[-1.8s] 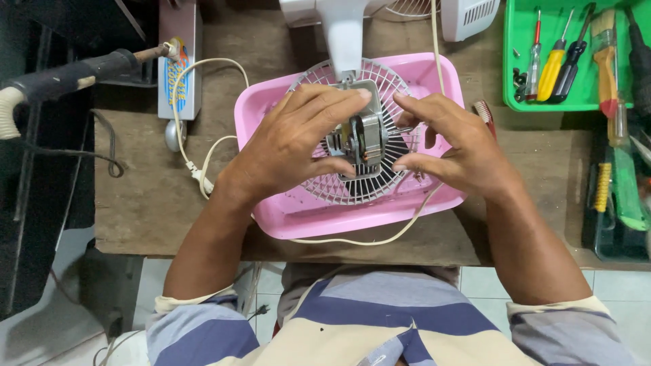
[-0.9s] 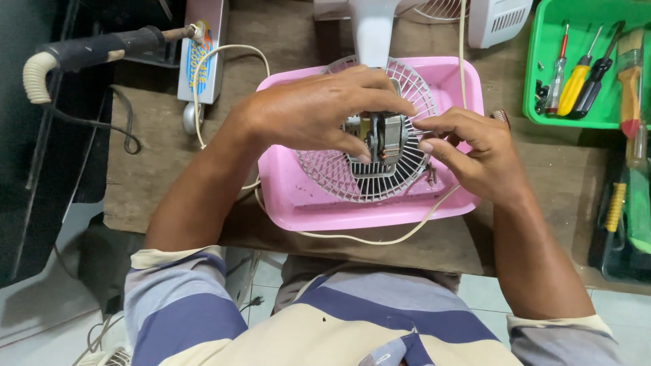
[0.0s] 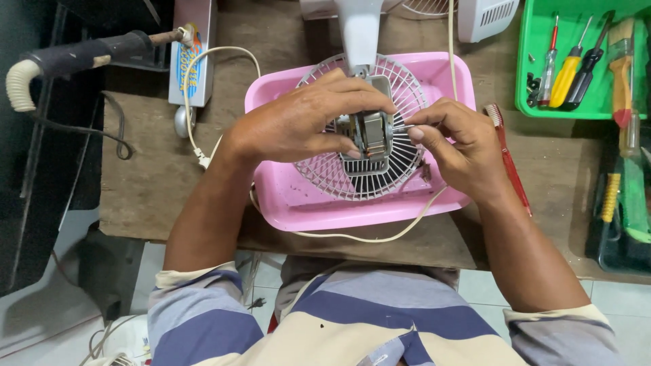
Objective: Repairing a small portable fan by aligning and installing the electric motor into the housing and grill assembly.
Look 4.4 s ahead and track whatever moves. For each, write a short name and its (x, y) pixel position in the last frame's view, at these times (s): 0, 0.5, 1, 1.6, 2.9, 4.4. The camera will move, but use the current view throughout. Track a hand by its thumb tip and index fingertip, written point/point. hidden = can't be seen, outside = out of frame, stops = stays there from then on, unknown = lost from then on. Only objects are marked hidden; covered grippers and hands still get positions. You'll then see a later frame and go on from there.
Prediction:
left hand: (363, 158)/(393, 116) (363, 157)/(390, 116) (362, 159)/(390, 114) (361, 160)/(390, 117) (396, 187)/(388, 104) (397, 156)/(389, 105)

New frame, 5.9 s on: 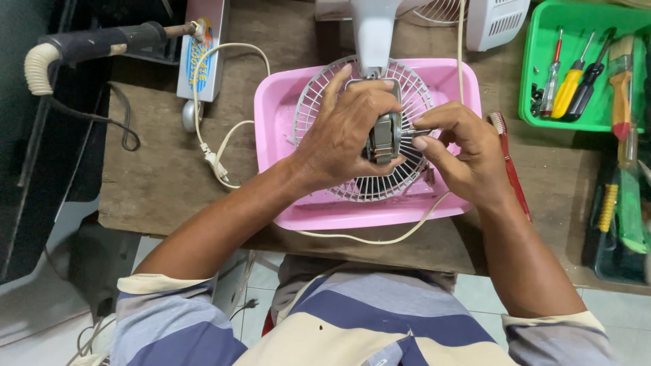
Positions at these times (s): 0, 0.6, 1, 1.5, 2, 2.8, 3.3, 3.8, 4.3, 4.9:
left hand: (401, 159)/(398, 108) (403, 169)/(401, 106) (397, 174)/(396, 106) (399, 165)/(397, 107) stops
right hand: (418, 138)/(419, 127) (417, 136)/(424, 138) (416, 139)/(422, 138) (419, 137)/(435, 141) (418, 140)/(419, 135) (419, 138)/(422, 135) (419, 137)/(425, 136) (417, 139)/(425, 136) (502, 198)/(486, 191) (555, 341)/(596, 342)

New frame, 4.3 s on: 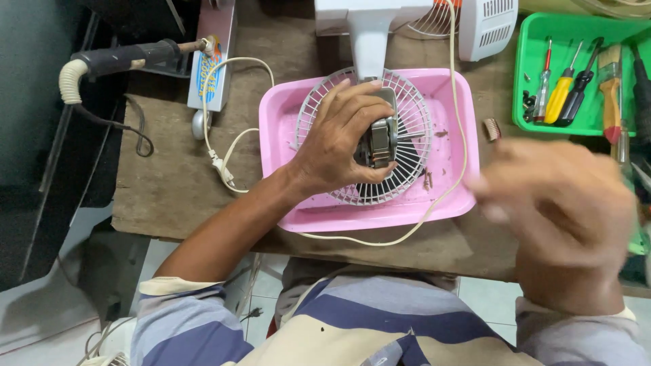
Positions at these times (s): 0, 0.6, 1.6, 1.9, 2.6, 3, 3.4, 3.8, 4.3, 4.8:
left hand: (395, 164)/(391, 113) (396, 166)/(391, 112) (390, 179)/(390, 104) stops
right hand: (485, 192)/(470, 186) (548, 334)/(587, 335) (421, 140)/(422, 135) (419, 143)/(419, 137) (418, 143)/(418, 137) (419, 140)/(419, 133) (419, 140)/(423, 139) (419, 138)/(425, 138) (420, 139)/(433, 140) (418, 140)/(425, 138)

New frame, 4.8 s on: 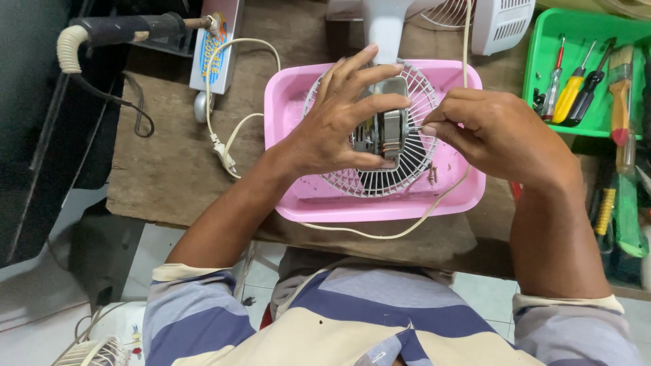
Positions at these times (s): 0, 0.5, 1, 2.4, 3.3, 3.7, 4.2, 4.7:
left hand: (396, 167)/(408, 103) (403, 177)/(407, 105) (399, 158)/(406, 106) (400, 157)/(404, 106) (400, 158)/(405, 106) (402, 157)/(406, 106) (404, 176)/(407, 97) (389, 162)/(380, 103)
right hand: (427, 132)/(434, 130) (425, 131)/(433, 131) (423, 135)/(429, 130) (422, 130)/(432, 133) (422, 133)/(432, 128) (424, 126)/(447, 133) (424, 149)/(424, 114) (422, 136)/(428, 126)

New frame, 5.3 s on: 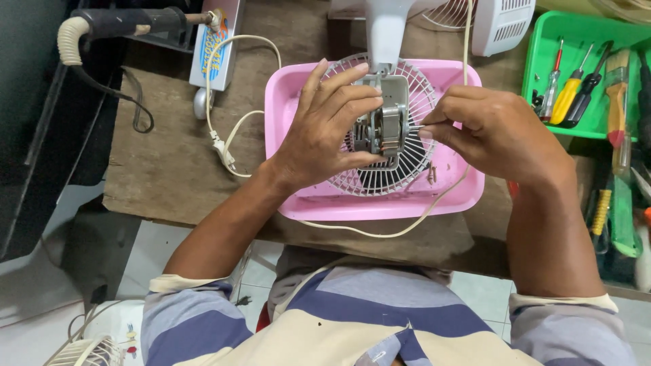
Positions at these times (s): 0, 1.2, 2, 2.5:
right hand: (423, 132)/(430, 127) (418, 133)/(425, 126) (410, 130)/(405, 115) (405, 130)/(401, 121)

